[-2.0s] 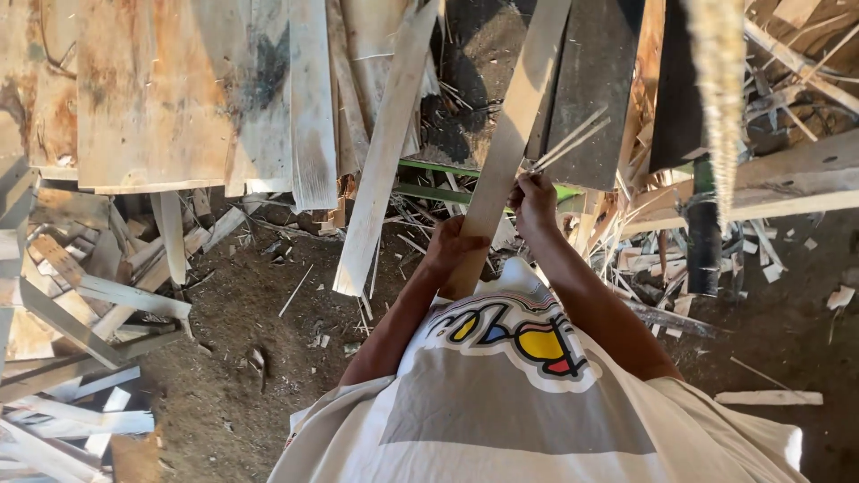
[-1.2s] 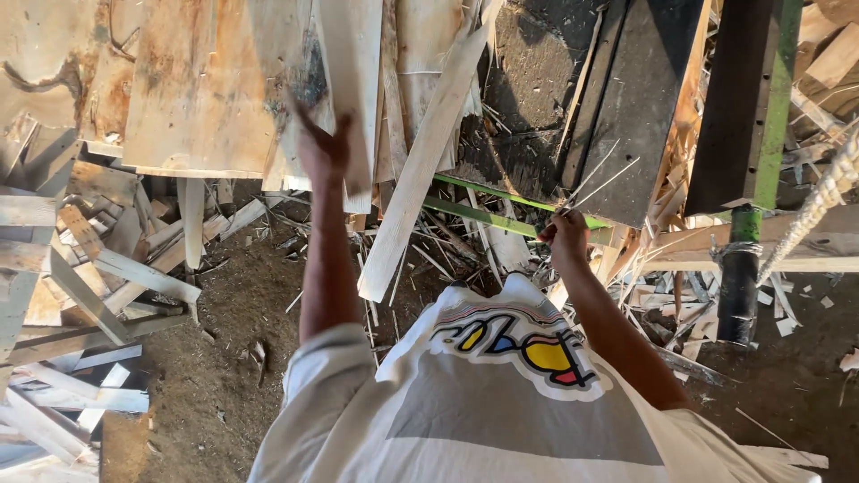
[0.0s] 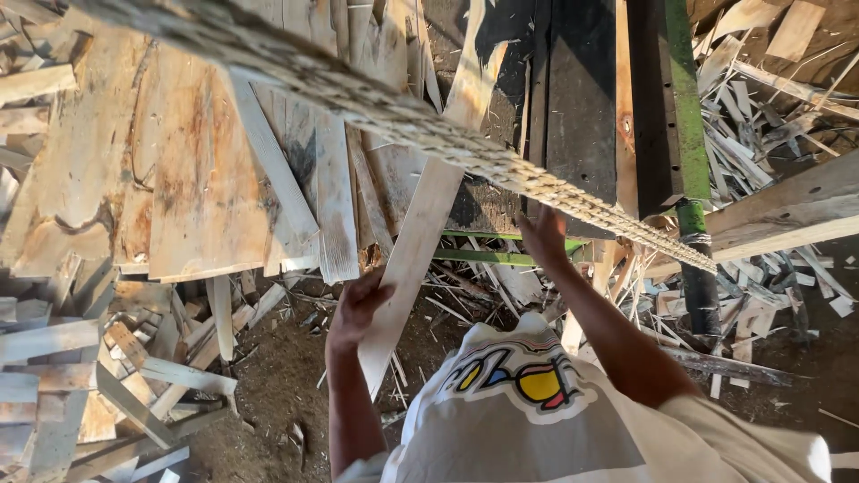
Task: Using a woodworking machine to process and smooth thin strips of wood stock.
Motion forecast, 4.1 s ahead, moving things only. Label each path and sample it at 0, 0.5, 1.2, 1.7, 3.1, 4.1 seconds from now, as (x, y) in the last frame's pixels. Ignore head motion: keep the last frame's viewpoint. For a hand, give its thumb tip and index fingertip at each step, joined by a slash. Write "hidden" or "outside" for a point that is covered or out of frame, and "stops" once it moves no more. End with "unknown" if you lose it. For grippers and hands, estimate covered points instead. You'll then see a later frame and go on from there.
long pale veneer strip: (427, 215) (392, 239) (471, 203) (463, 226) (505, 131) (450, 110)
short veneer strip with dark knot: hidden hidden (463, 305) (511, 222) (551, 122) (551, 122)
left hand: (385, 293)/(394, 288) (353, 355)/(350, 340) (454, 211)/(456, 210) (418, 288)/(420, 284) (463, 154)/(459, 156) (407, 149)/(403, 146)
right hand: (519, 213)/(545, 186) (542, 47)/(552, 13) (532, 111)/(535, 101) (560, 168)/(559, 162) (687, 256)/(690, 230) (672, 266)/(679, 250)

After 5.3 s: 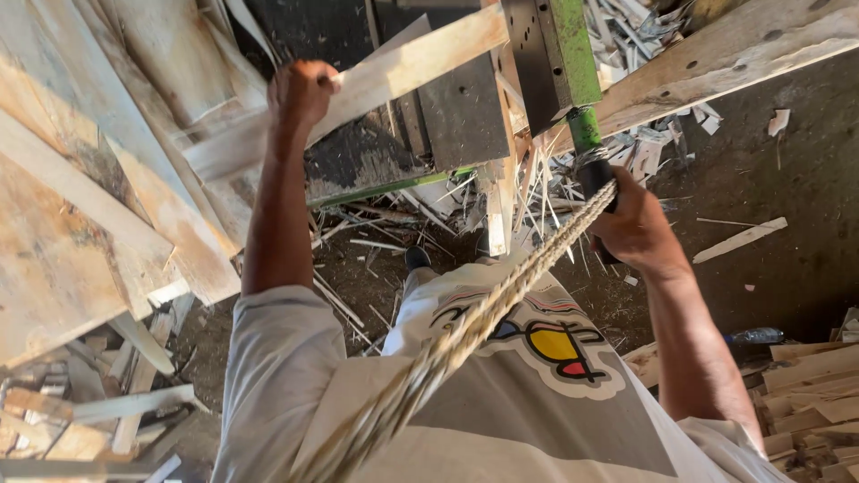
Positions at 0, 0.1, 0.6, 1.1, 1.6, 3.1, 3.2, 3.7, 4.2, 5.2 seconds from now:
long pale veneer strip: (356, 91) (351, 87) (359, 66) (351, 64) (397, 101) (378, 161) (365, 156) (327, 150) (373, 194) (377, 91)
green cutter blade arm with black handle: (574, 60) (559, 75) (597, 33) (522, 85) (539, 77) (543, 80) (552, 72) (538, 77) (560, 75) (559, 62)
left hand: (334, 85)/(334, 81) (329, 76)/(328, 69) (335, 53)/(332, 45) (339, 54)/(336, 51) (357, 55)/(348, 46) (324, 147)/(317, 134) (317, 146)/(309, 133) (283, 157)/(277, 154) (318, 197)/(314, 191) (354, 91)/(349, 91)
right hand: (593, 217)/(580, 174) (579, 218)/(572, 181) (649, 237)/(613, 160) (532, 215)/(537, 191) (549, 214)/(547, 182) (594, 224)/(558, 177) (579, 244)/(563, 180) (576, 223)/(556, 191) (462, 201)/(471, 169) (598, 264)/(575, 180)

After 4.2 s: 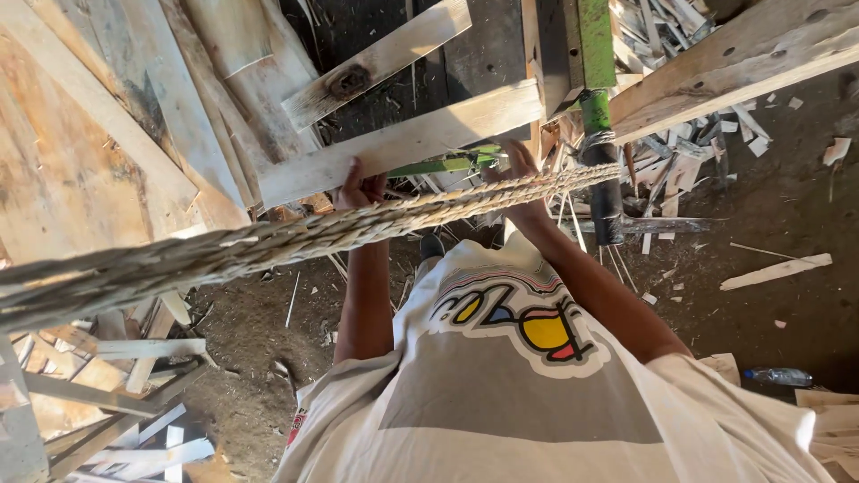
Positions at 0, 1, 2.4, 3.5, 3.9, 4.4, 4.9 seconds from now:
long pale veneer strip: (400, 144) (417, 58) (368, 160) (71, 171) stops
short veneer strip with dark knot: (377, 64) (377, 64) (377, 64) (374, 50) (421, 63) (425, 48) (436, 44)
green cutter blade arm with black handle: (595, 51) (595, 23) (580, 16) (572, 54) (578, 52) (586, 48) (587, 44)
left hand: (347, 150)/(344, 147) (393, 59)/(389, 61) (363, 194)/(361, 176) (350, 67)/(355, 62) (399, 113)/(388, 54) (390, 76)/(399, 40) (403, 60)/(409, 30)
right hand: (484, 171)/(497, 140) (611, 207)/(598, 134) (566, 192)/(571, 173) (565, 203)/(569, 169) (570, 196)/(577, 169) (590, 193)/(587, 160) (601, 192)/(589, 160)

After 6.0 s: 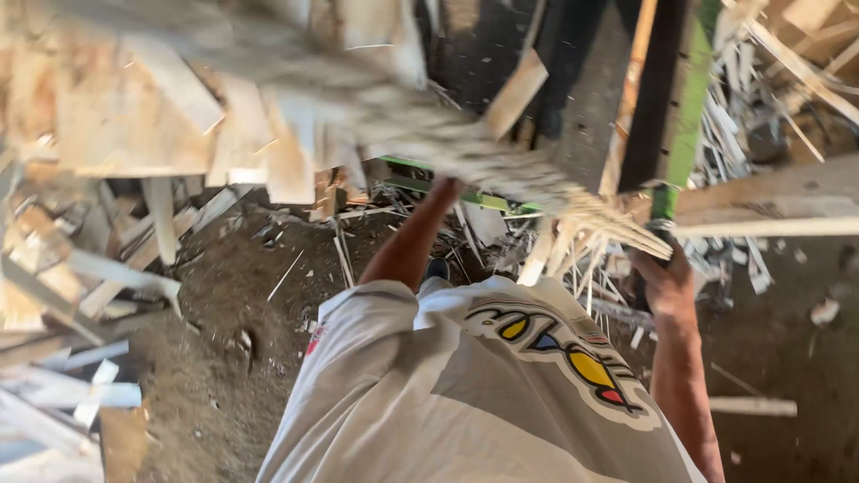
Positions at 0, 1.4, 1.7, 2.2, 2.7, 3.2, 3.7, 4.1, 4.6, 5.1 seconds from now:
short veneer strip with dark knot: (499, 114) (176, 82) stops
long whitish veneer strip: (293, 141) (291, 14) (319, 34) (412, 84) (480, 56) (505, 87) (506, 89) (499, 91) (465, 140) (474, 120)
green cutter blade arm with black handle: (685, 127) (723, 119) (723, 119) (723, 119) (723, 119) (723, 119) (723, 119) (723, 119) (723, 119) (695, 145)
left hand: (480, 153)/(470, 146) (293, 155)/(288, 139) (331, 158)/(335, 142) (436, 207)/(437, 186) (473, 195)/(481, 170) (460, 189)/(456, 190) (465, 193)/(462, 190) (447, 190)/(446, 184) (380, 196)/(382, 185) (374, 119)/(386, 105)
right hand: (632, 253)/(636, 243) (514, 246)/(514, 238) (505, 247)/(504, 243) (464, 233)/(459, 219) (493, 253)/(489, 238) (471, 271)/(475, 271) (474, 267)/(470, 265) (487, 269)/(479, 258) (710, 248)/(675, 231) (630, 271)/(651, 234)

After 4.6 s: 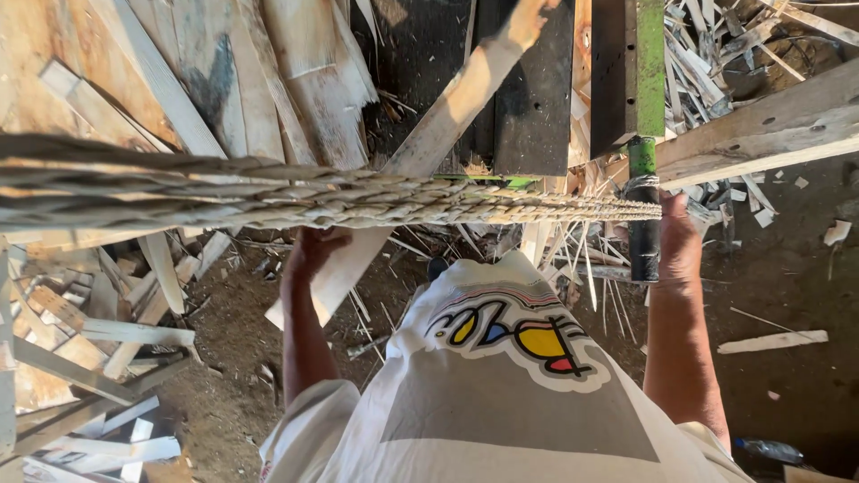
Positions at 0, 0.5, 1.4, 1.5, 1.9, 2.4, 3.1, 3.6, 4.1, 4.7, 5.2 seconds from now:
long whitish veneer strip: (423, 148) (423, 128) (388, 104) (384, 105) (401, 103) (489, 125) (531, 90) (536, 95) (541, 110) (532, 104) (513, 99)
green cutter blade arm with black handle: (648, 83) (628, 104) (598, 125) (607, 122) (614, 105) (629, 104) (613, 96) (597, 107) (625, 95) (593, 118) (598, 108)
left hand: (353, 219)/(353, 208) (327, 147)/(336, 132) (339, 95)/(341, 82) (327, 101)/(328, 89) (387, 151)/(385, 139) (458, 226)/(466, 218) (519, 164)/(502, 124) (521, 144)/(509, 109) (529, 148)/(510, 111) (518, 153)/(506, 107) (498, 194)/(493, 173)
right hand: (672, 199)/(638, 189) (600, 238)/(613, 198) (575, 239)/(593, 219) (580, 238)/(601, 217) (586, 230)/(597, 201) (590, 229)/(608, 199) (583, 236)/(597, 205) (575, 237)/(594, 204) (589, 229)/(600, 195) (569, 241)/(583, 217) (574, 239)/(590, 218)

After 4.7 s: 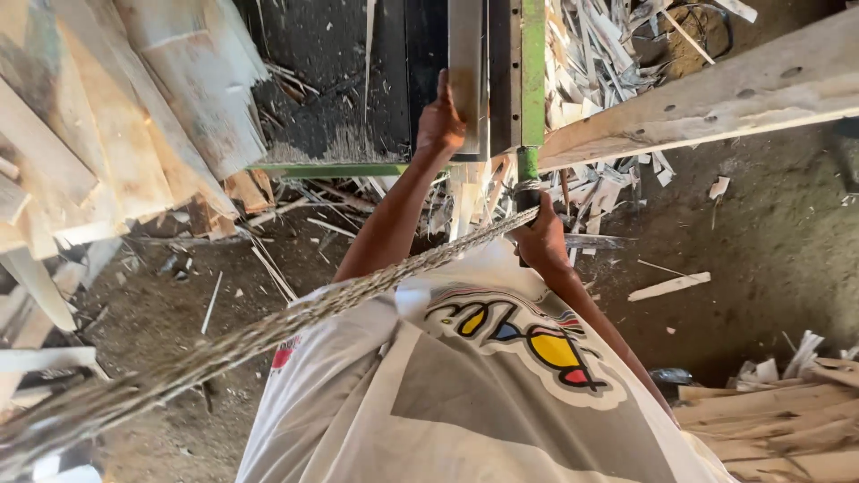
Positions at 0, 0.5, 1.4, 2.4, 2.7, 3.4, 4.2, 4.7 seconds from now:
long whitish veneer strip: (466, 67) (446, 65) (58, 97) stops
green cutter blade arm with black handle: (532, 91) (536, 80) (563, 97) (561, 23) stops
brownish notched veneer offcut: hidden hidden hidden (517, 81) (522, 81) (526, 82) outside (457, 15)
left hand: (454, 125)/(438, 72) (436, 176)/(428, 152) (355, 181)/(344, 161) (429, 96)/(402, 78) (429, 95)/(404, 75) (432, 106)/(405, 80) (445, 104)/(429, 81) (449, 119)/(445, 101)
right hand: (511, 225)/(524, 198) (516, 225)/(531, 200) (552, 214)/(561, 184) (514, 93)/(535, 104) (513, 103)/(532, 104) (538, 83)/(543, 83) outside (492, 130)/(478, 122)

